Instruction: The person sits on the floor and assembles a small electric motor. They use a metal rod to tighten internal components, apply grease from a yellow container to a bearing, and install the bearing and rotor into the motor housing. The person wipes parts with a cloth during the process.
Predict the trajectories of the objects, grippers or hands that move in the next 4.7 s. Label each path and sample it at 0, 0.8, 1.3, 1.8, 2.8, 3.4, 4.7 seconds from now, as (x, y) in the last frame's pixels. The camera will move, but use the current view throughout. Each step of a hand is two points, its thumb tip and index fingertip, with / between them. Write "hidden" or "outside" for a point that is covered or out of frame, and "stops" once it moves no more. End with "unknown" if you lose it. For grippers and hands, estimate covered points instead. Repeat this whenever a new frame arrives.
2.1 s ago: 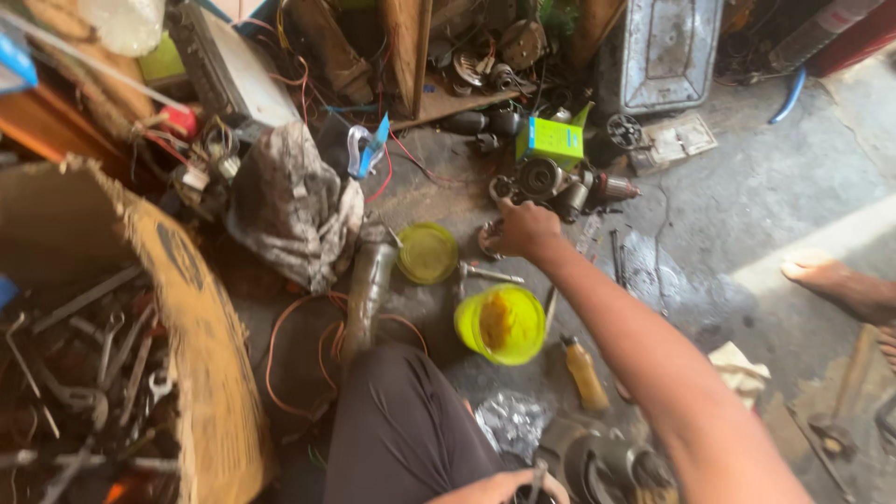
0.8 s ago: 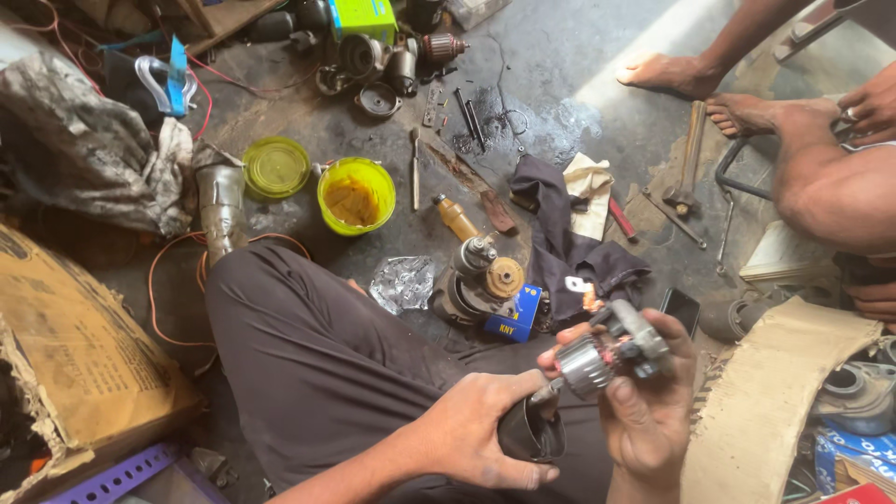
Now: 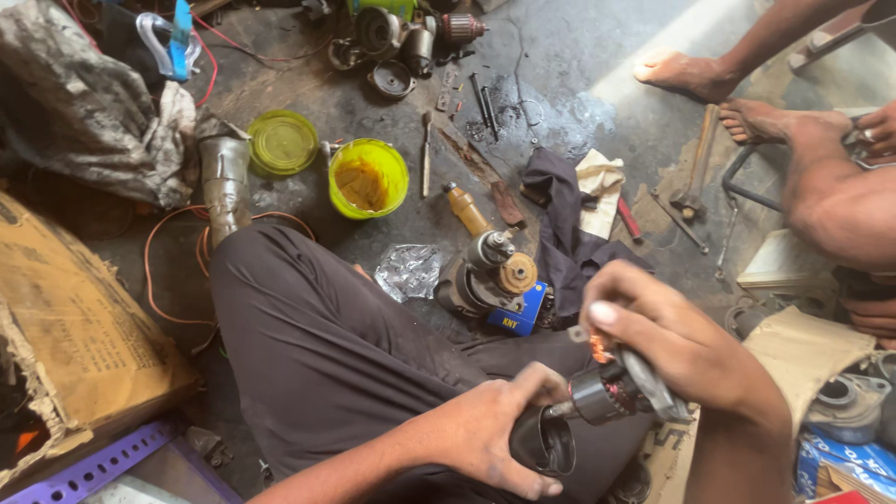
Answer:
black cylindrical motor housing: (542, 441) (506, 410) (532, 425) (550, 424) (568, 426) (563, 401) (506, 354)
rotor with grey end cap and copper lead: (623, 386) (565, 396) (581, 419) (601, 422) (605, 428) (603, 391) (524, 315)
left hand: (550, 488)/(552, 406) (538, 466)/(550, 381) (563, 478)/(571, 385) (575, 481)/(584, 400) (600, 486)/(598, 423) (597, 461)/(596, 343) (530, 373)/(517, 279)
right hand: (609, 312)/(598, 315) (556, 341)/(547, 356) (548, 355)/(562, 382) (567, 359)/(558, 367) (562, 358)/(563, 375) (644, 329)/(634, 306) (415, 428)/(416, 429)

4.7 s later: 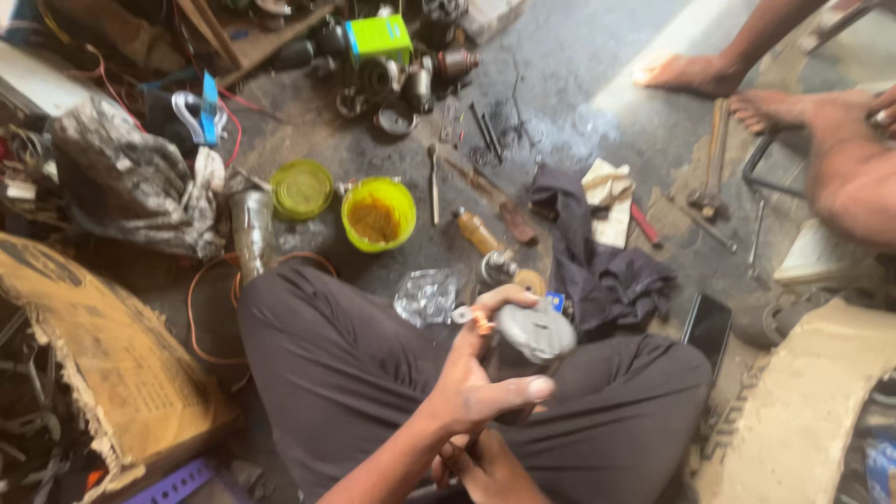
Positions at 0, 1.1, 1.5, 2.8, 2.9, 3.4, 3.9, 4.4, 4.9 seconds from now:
black cylindrical motor housing: (518, 371) (368, 259) (465, 321) (640, 317) (622, 307) (550, 298) (553, 296) (559, 293) (564, 292)
rotor with grey end cap and copper lead: (532, 330) (348, 215) (448, 265) (691, 304) (674, 297) (583, 293) (587, 287) (593, 283) (599, 281)
starter drive housing with solenoid: (497, 273) (497, 273) (497, 273) (504, 284) (501, 291) (517, 285) (526, 291) (528, 289) (534, 286)
metal T-handle socket wrench: hidden hidden (610, 215) (595, 206) stops
left hand: (542, 388)/(524, 296) (328, 229)/(366, 217) (444, 293)/(473, 290) (506, 320)/(509, 250) (510, 314)/(526, 261) (508, 311)/(545, 240) (520, 318)/(543, 266) (528, 317)/(549, 270) (530, 317)/(560, 270)
right hand: (446, 452)/(449, 453) (626, 313)/(623, 304) (620, 227)/(627, 207) (630, 337)/(673, 287) (603, 326)/(679, 282) (552, 324)/(587, 249) (558, 323)/(577, 246) (559, 310)/(579, 245) (562, 302)/(590, 247)

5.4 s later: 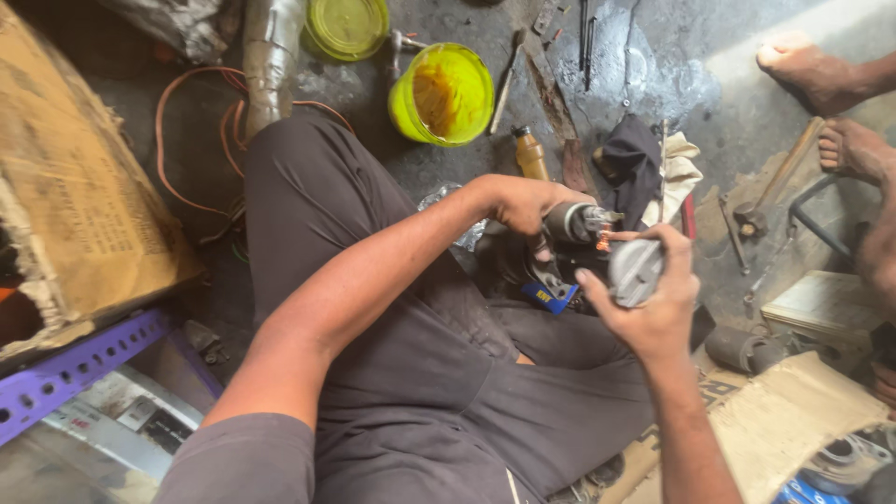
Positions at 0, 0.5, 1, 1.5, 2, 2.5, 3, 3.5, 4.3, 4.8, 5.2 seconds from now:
black cylindrical motor housing: (595, 265) (607, 267) (597, 267) (597, 271) (587, 272) (584, 269) (582, 262) (585, 262) (619, 272) (606, 275) (597, 274)
rotor with grey end cap and copper lead: (634, 272) (656, 264) (641, 263) (639, 266) (629, 274) (622, 271) (622, 261) (624, 266) (677, 270) (660, 278) (650, 273)
starter drive housing with solenoid: (557, 235) (572, 234) (571, 239) (575, 240) (568, 243) (559, 240) (559, 232) (573, 233) (587, 243) (580, 245) (570, 246)
left hand: (542, 262)/(603, 229) (553, 277)/(615, 234) (558, 281)/(613, 237) (558, 283)/(620, 244) (552, 282)/(616, 246) (548, 275)/(604, 241) (538, 273)/(595, 237) (595, 195)/(581, 219) (591, 183)/(602, 212) (586, 194)/(590, 218) (560, 272)/(610, 225)
right hand: (591, 268)/(654, 231) (605, 263)/(671, 204) (609, 257)/(641, 240) (613, 253)/(655, 239) (609, 263)/(647, 244) (603, 252)/(641, 229) (590, 257)/(628, 234) (593, 258)/(625, 237) (639, 265)/(670, 247) (616, 272)/(654, 251) (612, 270)/(646, 251)

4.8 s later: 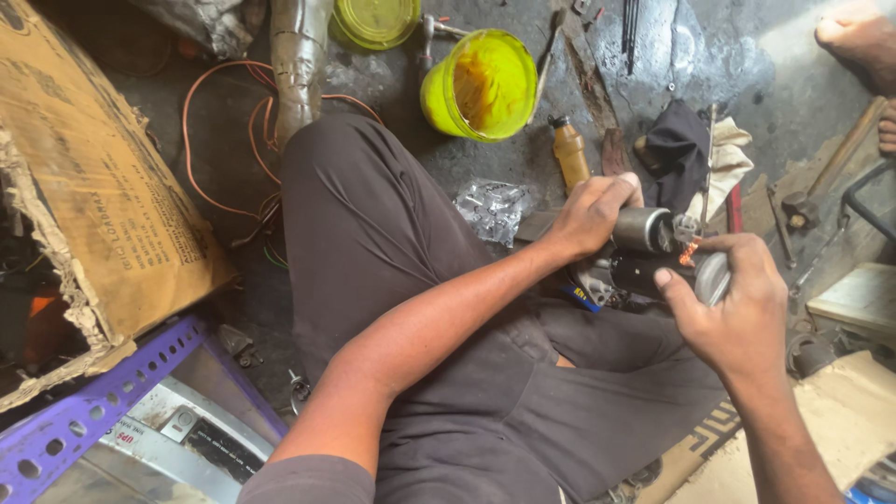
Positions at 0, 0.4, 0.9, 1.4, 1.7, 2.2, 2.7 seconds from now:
black cylindrical motor housing: (651, 274) (641, 273) (646, 274) (747, 318) (698, 365) (607, 402) (522, 374)
rotor with grey end cap and copper lead: (711, 279) (701, 274) (705, 275) (819, 319) (744, 365) (648, 381) (553, 335)
brown round cover disc: hidden hidden hidden (686, 295) (675, 360) (577, 412) (496, 403)
left hand: (627, 187)/(628, 212) (598, 269)/(653, 220) (593, 277)/(656, 225) (598, 271)/(657, 208) (607, 257)/(638, 161) (607, 413)/(635, 338) (532, 351)/(556, 319)
right hand: (662, 271)/(705, 250) (658, 270)/(696, 249) (662, 268)/(703, 247) (794, 322)/(784, 297) (752, 374)/(713, 332) (655, 407)/(633, 349) (589, 353)/(586, 316)

